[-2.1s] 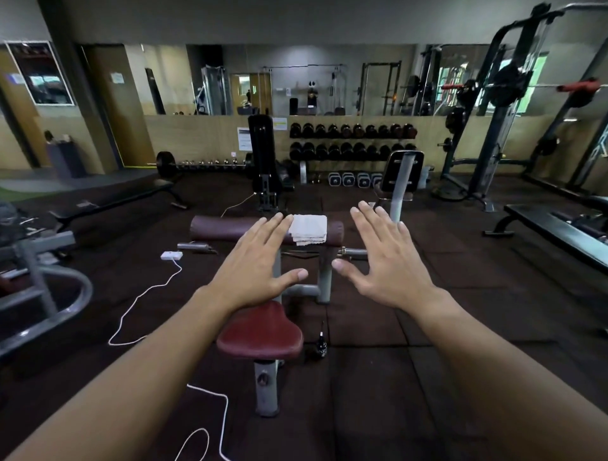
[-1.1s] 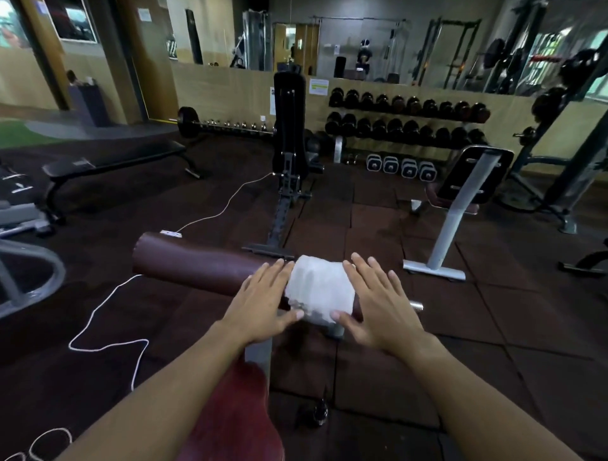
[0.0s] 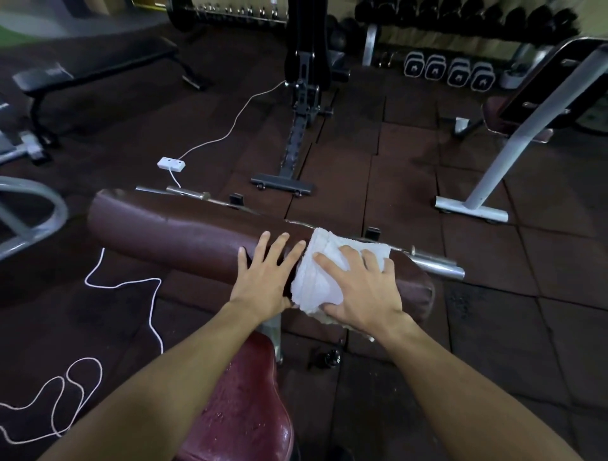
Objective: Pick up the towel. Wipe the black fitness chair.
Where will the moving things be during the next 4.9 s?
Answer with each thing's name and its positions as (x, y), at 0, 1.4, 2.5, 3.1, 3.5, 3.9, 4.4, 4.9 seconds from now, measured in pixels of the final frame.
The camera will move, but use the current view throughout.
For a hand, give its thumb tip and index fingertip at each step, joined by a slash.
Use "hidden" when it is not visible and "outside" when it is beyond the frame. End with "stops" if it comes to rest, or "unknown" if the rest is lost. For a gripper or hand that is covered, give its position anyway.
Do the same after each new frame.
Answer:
white towel: (337, 276) outside outside outside outside (573, 48) (494, 15) outside
left hand: (296, 297)/(299, 235) (562, 425)/(581, 350) outside outside (607, 108)/(594, 81) (560, 68)/(548, 64) (490, 38)/(485, 44) outside
right hand: (323, 315)/(324, 259) outside outside outside outside (575, 67)/(574, 46) (498, 33)/(492, 13) (438, 5)/outside

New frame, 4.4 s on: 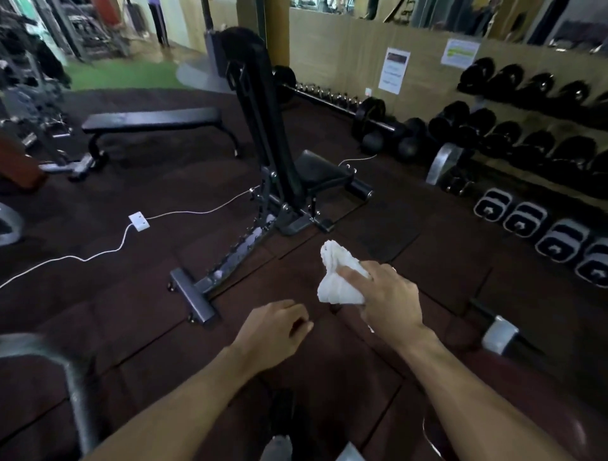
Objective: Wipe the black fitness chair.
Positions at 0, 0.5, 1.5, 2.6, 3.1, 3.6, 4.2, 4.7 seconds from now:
white towel: (344, 277) (343, 164) (313, 82) (284, 56) (276, 21) (263, 37) (264, 56) (262, 53)
left hand: (311, 322)/(305, 325) (319, 173)/(318, 168) (299, 90)/(292, 71) (278, 69)/(263, 47) (274, 60)/(259, 33) (275, 56)/(256, 31) (266, 71)/(251, 30) (265, 66)/(248, 27)
right hand: (364, 309)/(344, 272) (356, 190)/(342, 162) (318, 91)/(312, 75) (287, 67)/(284, 47) (283, 27)/(269, 15) (275, 52)/(253, 27) (273, 65)/(254, 46) (274, 67)/(253, 43)

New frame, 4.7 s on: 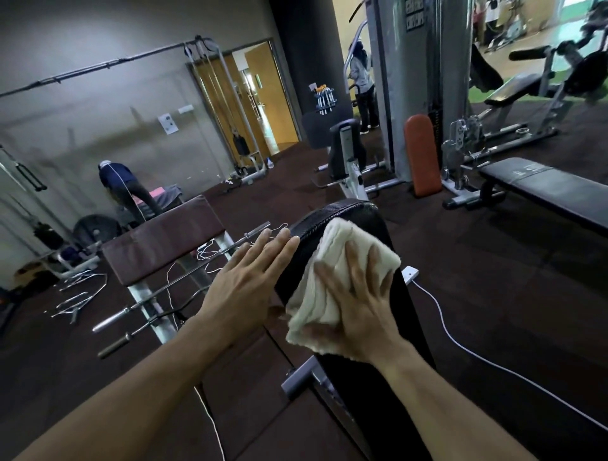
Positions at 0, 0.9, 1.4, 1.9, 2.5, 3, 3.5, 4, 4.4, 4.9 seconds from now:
white towel: (340, 283) (310, 303) (319, 312) (361, 284) (364, 267) (372, 279) (377, 297) (376, 316) (349, 336) (353, 357)
left hand: (287, 309)/(290, 235) (284, 300)/(292, 240) (266, 301)/(297, 245) (304, 295)/(329, 235) (326, 264)/(335, 225) (330, 272)/(336, 235) (330, 278)/(339, 246) (331, 284)/(340, 247) (330, 287)/(342, 250) (316, 345)/(340, 320)
right hand: (298, 329)/(319, 258) (277, 310)/(310, 261) (302, 298)/(337, 261) (343, 271)/(368, 238) (337, 259)/(354, 221) (352, 272)/(374, 238) (364, 274)/(393, 246) (354, 301)/(389, 274) (327, 329)/(362, 293) (329, 350)/(364, 323)

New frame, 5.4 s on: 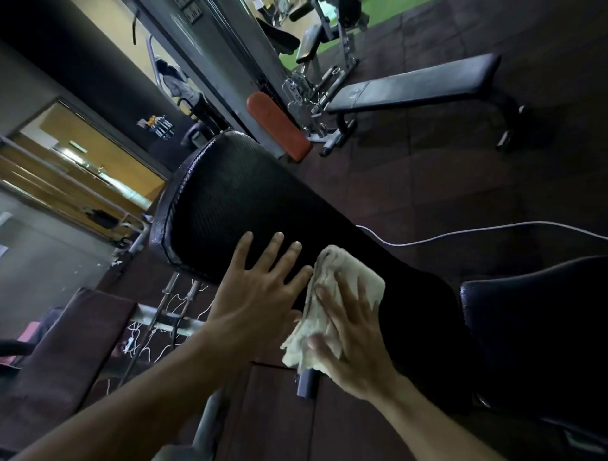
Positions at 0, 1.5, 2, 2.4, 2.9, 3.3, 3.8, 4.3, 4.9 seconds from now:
white towel: (334, 306) (375, 264) (378, 267) (368, 251) (355, 231) (348, 248) (390, 281) (409, 300) (407, 338)
left hand: (293, 320)/(292, 271) (335, 287)/(345, 226) (357, 260)/(352, 228) (346, 255)/(348, 220) (311, 249)/(294, 208) (316, 248)/(295, 213) (342, 281)/(334, 251) (385, 301)/(383, 259) (397, 329)/(398, 286)
right hand: (310, 327)/(322, 278) (346, 268)/(363, 229) (350, 280)/(363, 243) (347, 251)/(352, 221) (326, 244)/(332, 204) (324, 268)/(328, 220) (367, 292)/(377, 254) (393, 296)/(399, 271) (383, 351)/(398, 313)

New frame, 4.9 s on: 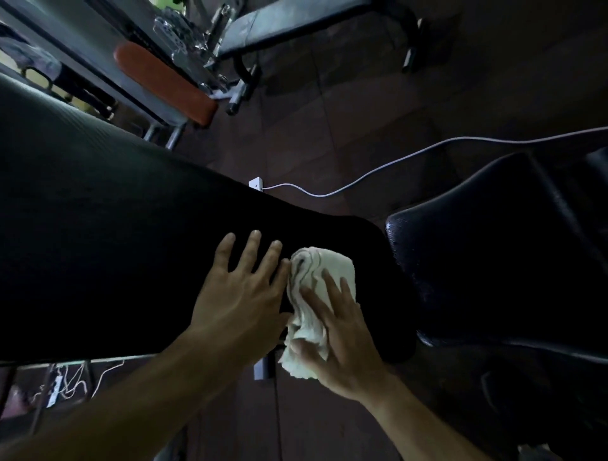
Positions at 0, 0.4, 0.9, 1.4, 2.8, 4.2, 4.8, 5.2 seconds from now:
white towel: (319, 310) (348, 328) (356, 312) (351, 282) (302, 228) (364, 257) (376, 288) (387, 318)
left hand: (299, 304)/(293, 244) (337, 331)/(339, 269) (351, 317)/(342, 256) (289, 344)/(275, 268) (279, 301)/(238, 248) (355, 267)/(350, 219) (366, 307)/(356, 246) (364, 336)/(357, 271)
right hand: (291, 337)/(303, 280) (325, 355)/(335, 306) (336, 317)/(344, 279) (319, 272)/(342, 232) (269, 218)/(275, 177) (349, 248)/(351, 226) (362, 272)/(366, 256) (375, 301)/(381, 280)

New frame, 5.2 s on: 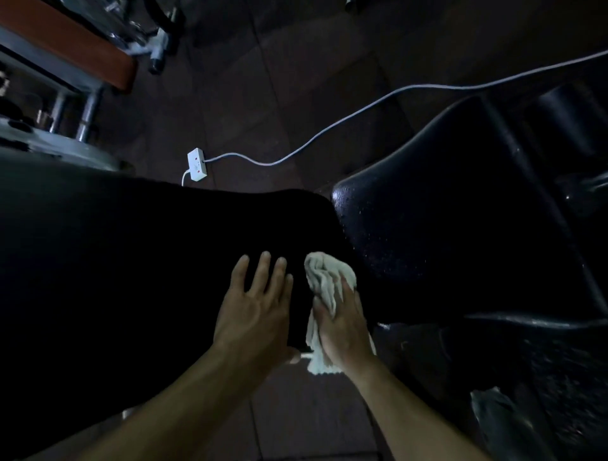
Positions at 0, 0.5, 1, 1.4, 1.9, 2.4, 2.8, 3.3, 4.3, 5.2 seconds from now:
white towel: (334, 312) (326, 320) (445, 245) (446, 243) (446, 244) (458, 262) (437, 266) (424, 271) (399, 261) (399, 307)
left hand: (305, 345)/(292, 264) (302, 351)/(284, 273) (373, 282)/(336, 225) (413, 299)/(367, 246) (430, 305)/(377, 248) (430, 320)/(375, 259) (422, 326)/(356, 278) (423, 330)/(353, 279) (438, 245)/(402, 205) (437, 288)/(403, 258)
right hand: (319, 296)/(327, 266) (320, 309)/(320, 281) (402, 262)/(398, 225) (409, 278)/(401, 241) (408, 269)/(403, 223) (425, 288)/(422, 245) (402, 289)/(389, 253) (384, 287)/(379, 249) (457, 242)/(441, 214) (448, 251)/(438, 220)

